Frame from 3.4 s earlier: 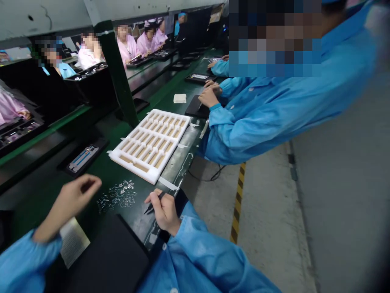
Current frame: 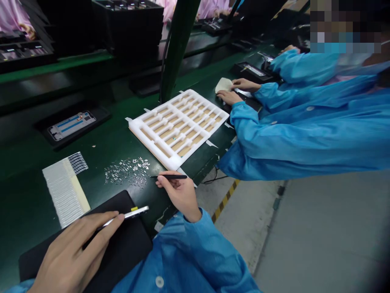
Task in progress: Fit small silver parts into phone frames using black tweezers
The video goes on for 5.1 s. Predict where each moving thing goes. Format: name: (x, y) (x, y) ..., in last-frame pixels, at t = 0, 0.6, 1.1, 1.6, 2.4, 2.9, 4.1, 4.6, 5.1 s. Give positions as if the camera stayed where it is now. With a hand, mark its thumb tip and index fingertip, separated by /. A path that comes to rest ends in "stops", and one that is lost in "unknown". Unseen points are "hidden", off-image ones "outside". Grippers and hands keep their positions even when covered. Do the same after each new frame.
black tweezers: (171, 177) (146, 205) (143, 202) (144, 202) (140, 219) (138, 216) (142, 234) (138, 216) (135, 223)
phone frame with blue strips: (125, 216) (119, 230) (122, 229) (121, 230) (120, 231) (114, 234) (124, 226) (121, 230) (122, 229)
left hand: (105, 237)/(121, 219) (114, 212)/(124, 205) (115, 214)/(123, 208) (117, 213)/(122, 211) (115, 211)/(123, 205) (102, 205)/(101, 199) (115, 231)/(116, 224) (102, 233)/(110, 221) (106, 227)/(118, 214)
right hand: (158, 177)/(158, 175) (130, 212)/(129, 210) (127, 209)/(126, 207) (127, 208)/(127, 207) (129, 217)/(118, 215) (127, 216)/(118, 215) (135, 221)/(127, 223) (141, 204)/(129, 209) (137, 211)/(127, 208)

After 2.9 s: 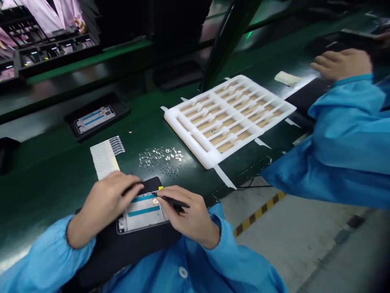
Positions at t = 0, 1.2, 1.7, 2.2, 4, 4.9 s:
black tweezers: (172, 201) (176, 219) (169, 201) (167, 207) (206, 188) (207, 169)
phone frame with blue strips: (143, 212) (153, 208) (149, 210) (150, 209) (169, 75) (146, 88)
left hand: (138, 183)/(136, 179) (151, 209)/(150, 203) (137, 208)/(143, 200) (140, 204)/(151, 195) (172, 72)/(167, 69) (173, 206)/(173, 202)
right hand: (161, 199)/(154, 196) (169, 204)/(160, 205) (173, 191)/(161, 193) (169, 197)/(159, 192) (211, 184)/(193, 185) (197, 166)/(194, 162)

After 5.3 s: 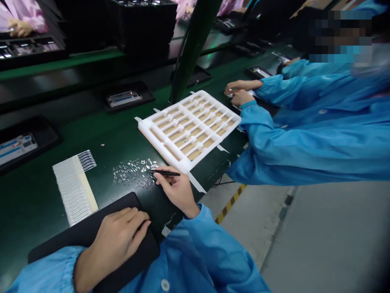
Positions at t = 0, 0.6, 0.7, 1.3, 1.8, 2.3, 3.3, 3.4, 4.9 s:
black tweezers: (165, 173) (163, 172) (164, 172) (159, 193) (158, 192) (156, 191) (156, 183) (158, 186) (159, 183)
left hand: (147, 221)/(149, 221) (146, 221)/(148, 222) (146, 221)/(148, 222) (146, 223)/(147, 222) (145, 225)/(147, 223) (145, 226)/(148, 223) (131, 201)/(135, 185) (131, 201)/(135, 185) (132, 201)/(138, 187)
right hand: (155, 174)/(154, 170) (154, 173)/(152, 170) (154, 173)/(152, 170) (148, 193)/(145, 190) (149, 193)/(146, 190) (147, 191)/(143, 188) (148, 184)/(146, 183) stops

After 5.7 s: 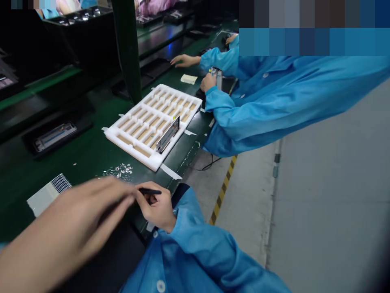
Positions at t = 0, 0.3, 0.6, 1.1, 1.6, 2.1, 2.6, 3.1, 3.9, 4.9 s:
black tweezers: (148, 191) (155, 186) (155, 185) (146, 191) (145, 194) (143, 208) (121, 219) (120, 217) (122, 223) (119, 239)
phone frame with blue strips: (168, 135) (171, 130) (167, 118) (108, 247) (109, 241) (105, 250) (104, 253) (103, 252) (105, 250) (90, 260)
left hand: (146, 185)/(148, 181) (170, 133)/(167, 125) (156, 110)/(162, 110) (78, 266)/(95, 242) (88, 266)/(100, 241) (97, 237)/(109, 228) (99, 234)/(111, 226) (101, 233)/(111, 226) (103, 232)/(110, 227) (87, 233)/(91, 226)
right hand: (135, 191)/(133, 190) (143, 185)/(141, 184) (143, 185)/(142, 184) (136, 193)/(136, 191) (136, 195)/(135, 194) (129, 214)/(126, 213) (110, 228)/(109, 229) (108, 227)/(107, 228) (113, 228)/(104, 230) (113, 238)/(96, 240)

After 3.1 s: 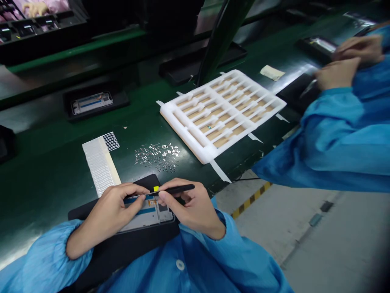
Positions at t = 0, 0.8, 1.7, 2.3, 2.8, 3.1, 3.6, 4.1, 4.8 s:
black tweezers: (174, 190) (177, 195) (170, 209) (184, 195) (181, 211) (181, 216) (166, 206) (162, 208) (202, 189)
left hand: (146, 195)/(152, 193) (145, 195)/(150, 193) (135, 190)/(135, 185) (111, 151)/(110, 152) (138, 192)/(138, 192) (144, 203)/(147, 201) (130, 205)/(136, 203) (135, 208)/(145, 198) (145, 220)/(148, 201)
right hand: (160, 193)/(157, 194) (164, 196)/(159, 195) (160, 205)/(149, 200) (169, 192)/(164, 191) (163, 204)/(157, 201) (162, 202)/(158, 205) (175, 194)/(156, 191) (163, 194)/(156, 193) (189, 181)/(179, 179)

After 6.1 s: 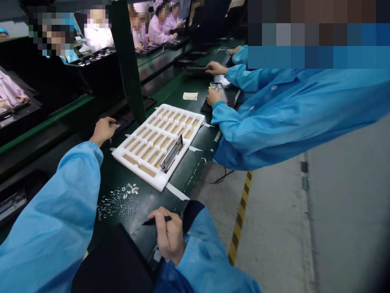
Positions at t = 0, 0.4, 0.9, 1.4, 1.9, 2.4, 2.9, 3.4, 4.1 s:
black tweezers: (157, 221) (164, 216) (165, 205) (156, 205) (158, 212) (131, 247) (132, 244) (132, 245) (132, 259)
phone frame with blue strips: (109, 130) (102, 139) stops
phone frame with blue strips: (172, 154) (178, 147) (120, 230) (120, 260) (115, 263) (116, 280) (114, 281) (118, 277) (115, 281)
right hand: (159, 214)/(147, 220) (161, 211)/(148, 217) (149, 206)/(151, 203) (146, 207)/(147, 203) (144, 214)/(145, 211) (119, 256)/(116, 258) (119, 253)/(118, 253) (120, 253)/(117, 255) (123, 260)/(113, 261)

